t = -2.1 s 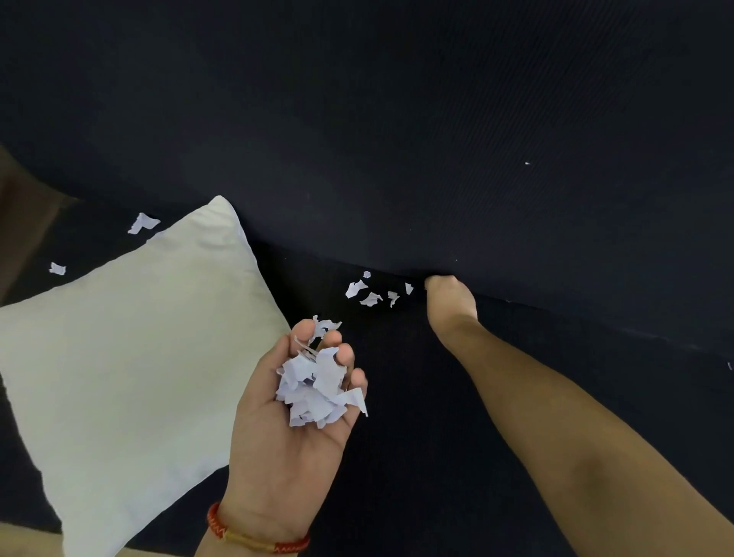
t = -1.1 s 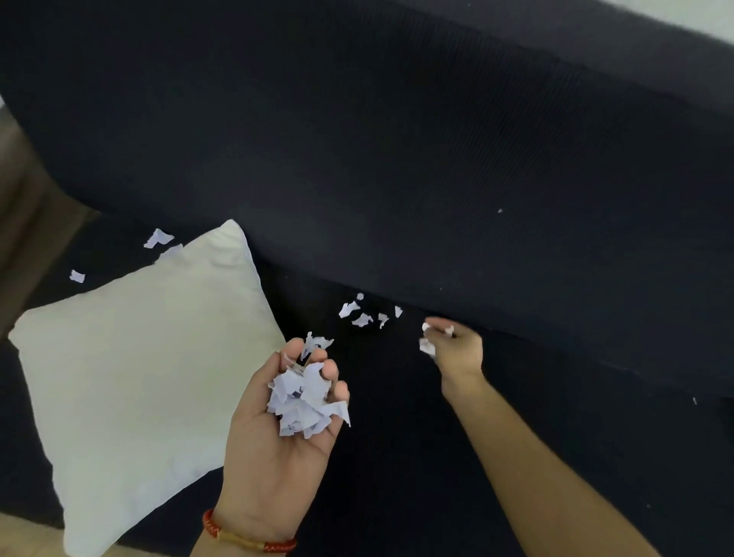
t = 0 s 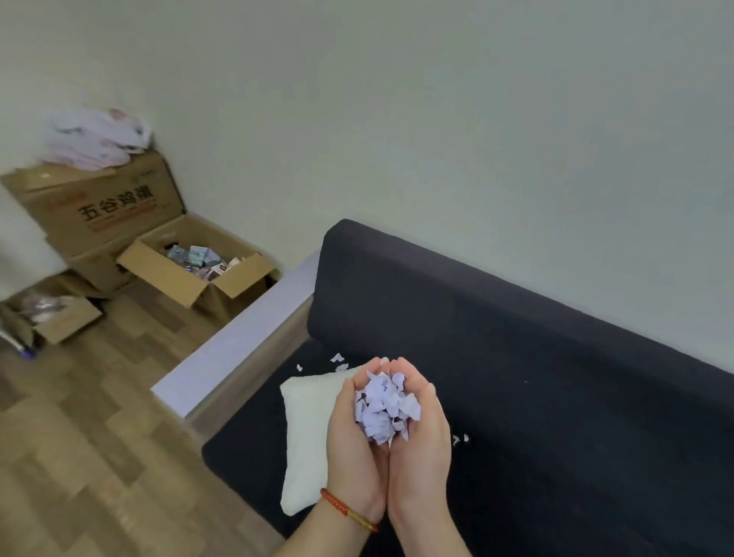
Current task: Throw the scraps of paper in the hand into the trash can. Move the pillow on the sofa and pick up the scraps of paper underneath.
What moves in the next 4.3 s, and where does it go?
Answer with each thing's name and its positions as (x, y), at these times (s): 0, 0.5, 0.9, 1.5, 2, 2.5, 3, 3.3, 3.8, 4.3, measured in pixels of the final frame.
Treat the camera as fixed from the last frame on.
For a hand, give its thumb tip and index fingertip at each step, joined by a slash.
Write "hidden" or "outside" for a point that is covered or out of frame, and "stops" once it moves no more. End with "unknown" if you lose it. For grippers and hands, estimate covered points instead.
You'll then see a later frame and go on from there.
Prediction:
handful of white paper scraps: (385, 407) (122, 417) (80, 345) (101, 287) (159, 327) (183, 340) (186, 337) (186, 337) hidden hidden
left hand: (356, 387)/(384, 376) (104, 398)/(149, 378) (46, 321)/(92, 315) (95, 281)/(113, 280) (161, 320)/(178, 326) (178, 342)/(188, 350) (170, 337)/(177, 347) (163, 318)/(173, 324) (238, 282)/(246, 289) (355, 353)/(361, 355)
right hand: (412, 382)/(391, 365) (116, 383)/(117, 385) (98, 322)/(94, 324) (113, 279)/(103, 272) (174, 327)/(169, 322) (184, 351)/(185, 348) (178, 344)/(176, 343) (172, 322)/(176, 330) (254, 293)/(247, 287) (389, 374)/(387, 365)

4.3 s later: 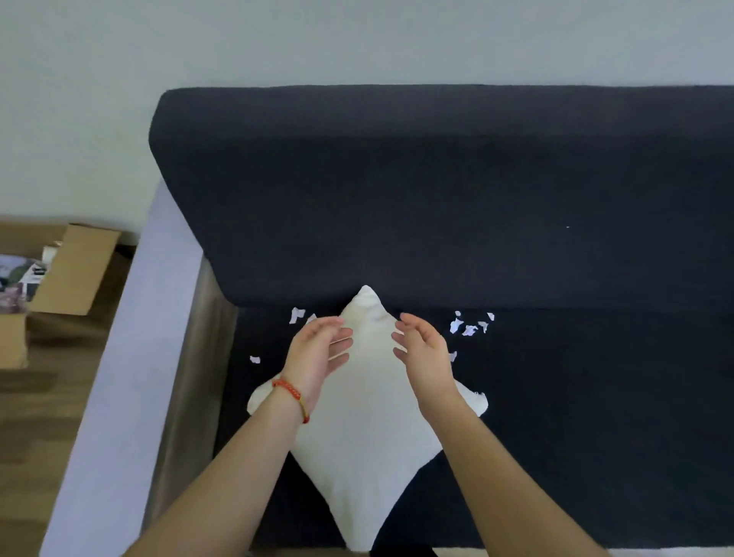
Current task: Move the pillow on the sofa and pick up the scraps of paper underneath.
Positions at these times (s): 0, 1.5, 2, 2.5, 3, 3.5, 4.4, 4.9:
white square pillow: (367, 413) (380, 408) (573, 396) (621, 419) outside (674, 310) (642, 316) (642, 316)
left hand: (337, 327)/(346, 323) (373, 331)/(348, 330) (626, 423)/(534, 380) (694, 499)/(620, 431) (712, 340)/(660, 297) (618, 295)/(599, 301) (434, 412)/(440, 410) (415, 411)/(421, 410)
right hand: (407, 329)/(397, 317) (447, 405)/(450, 420) (689, 356)/(639, 358) (700, 372)/(710, 387) outside outside (467, 388)/(463, 384) (442, 360)/(441, 357)

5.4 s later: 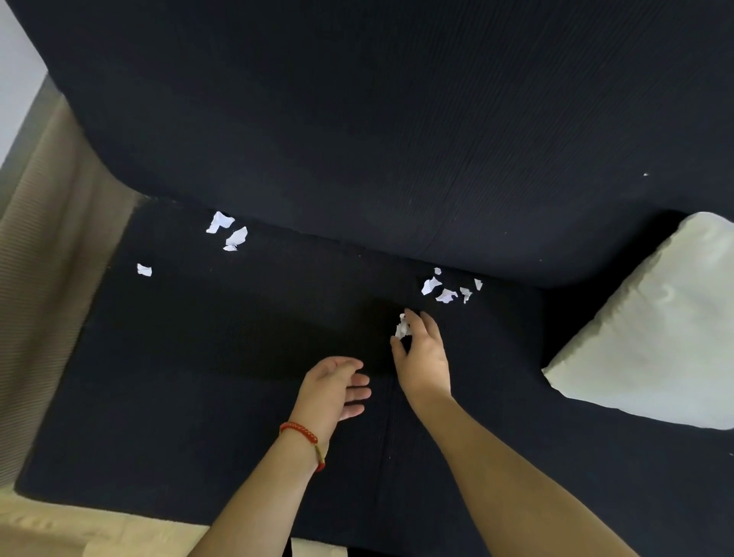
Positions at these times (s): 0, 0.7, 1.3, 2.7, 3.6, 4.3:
small bunch of white paper scraps: (403, 327) (350, 353) (313, 382) (378, 359) (387, 356) (391, 352)
left hand: (353, 364)/(361, 364) (331, 350)/(351, 351) (315, 336)/(325, 345) (376, 318)/(388, 337) (384, 314)/(391, 325) (389, 308)/(403, 312)
right hand: (396, 338)/(408, 309) (364, 359)/(351, 349) (355, 376)/(349, 349) (389, 363)/(386, 344) (479, 291)/(471, 272) (477, 294)/(470, 285)

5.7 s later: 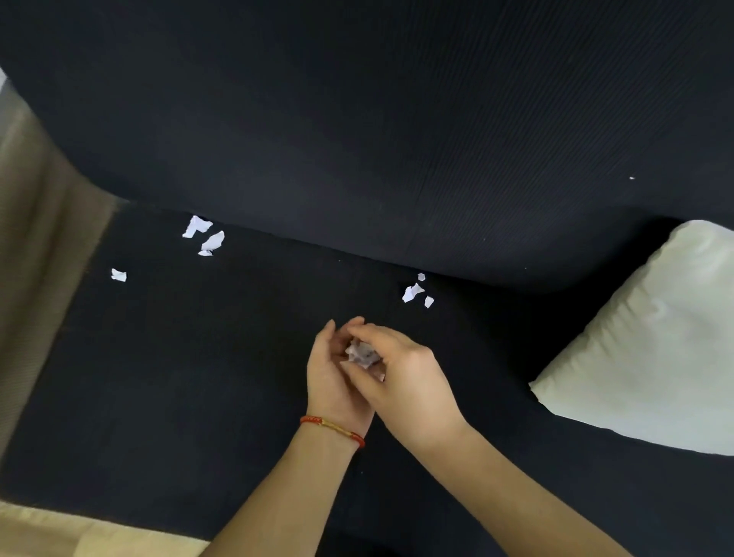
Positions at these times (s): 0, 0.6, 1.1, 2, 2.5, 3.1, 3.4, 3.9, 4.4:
small bunch of white paper scraps: (362, 354) (344, 364) (327, 367) (308, 333) (324, 335) (321, 355) (319, 359) (275, 363) (167, 392)
cluster of tiny white paper bits: (416, 293) (416, 293) (416, 289) (413, 271) (412, 275) (406, 314) (403, 338) hidden hidden
left hand: (338, 321)/(366, 324) (335, 320)/(344, 332) (319, 325)/(329, 334) (298, 297)/(308, 302) (316, 300)/(327, 305) (311, 318)/(323, 323) (306, 323)/(317, 330) (268, 331)/(287, 332) (157, 356)/(161, 366)
right hand: (350, 361)/(349, 324) (429, 299)/(437, 285) (418, 290)/(426, 285) (420, 273)/(422, 279) (419, 282)/(412, 273) (423, 283)/(412, 272) (397, 346)/(398, 332) (279, 353)/(266, 329) (174, 391)/(154, 348)

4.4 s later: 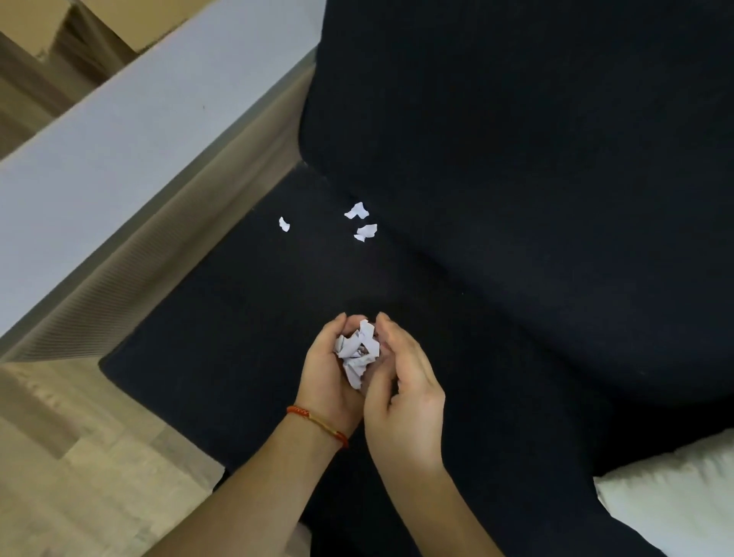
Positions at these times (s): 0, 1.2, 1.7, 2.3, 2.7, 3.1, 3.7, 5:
small bunch of white paper scraps: (358, 351) (238, 258) (247, 266) (250, 253) (234, 261) (221, 273) (213, 273) (207, 276)
notched white paper scrap: (357, 211) (357, 211) (357, 211) (353, 209) (345, 202) (328, 207) (302, 214) hidden
small square white paper scrap: (284, 224) (284, 224) (284, 224) (284, 224) (284, 224) (284, 224) (284, 224) (314, 209)
left hand: (355, 317)/(366, 328) (235, 230)/(258, 222) (245, 241)/(266, 231) (248, 229)/(266, 217) (231, 235)/(250, 224) (215, 248)/(240, 236) (207, 248)/(232, 234) (202, 250)/(228, 237)
right hand: (387, 357)/(384, 313) (353, 236)/(361, 221) (362, 230)/(367, 229) (361, 209)/(360, 205) (348, 197)/(353, 204) (356, 213)/(348, 209) (294, 211)/(284, 209) (325, 206)/(315, 212)

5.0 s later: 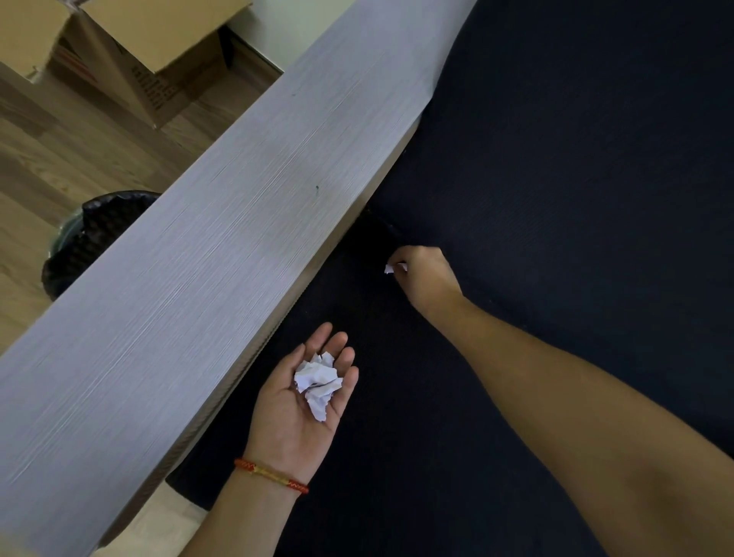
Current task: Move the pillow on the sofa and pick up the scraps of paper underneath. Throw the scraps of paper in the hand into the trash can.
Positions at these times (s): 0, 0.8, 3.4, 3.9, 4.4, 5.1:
small bunch of white paper scraps: (318, 384) (361, 373) hidden outside (55, 250) (20, 206)
small square white paper scrap: (391, 269) (411, 269) hidden hidden hidden hidden
left hand: (306, 350)/(334, 331) (353, 334)/(382, 320) unknown
right hand: (406, 267)/(392, 271) (412, 273)/(407, 258) unknown

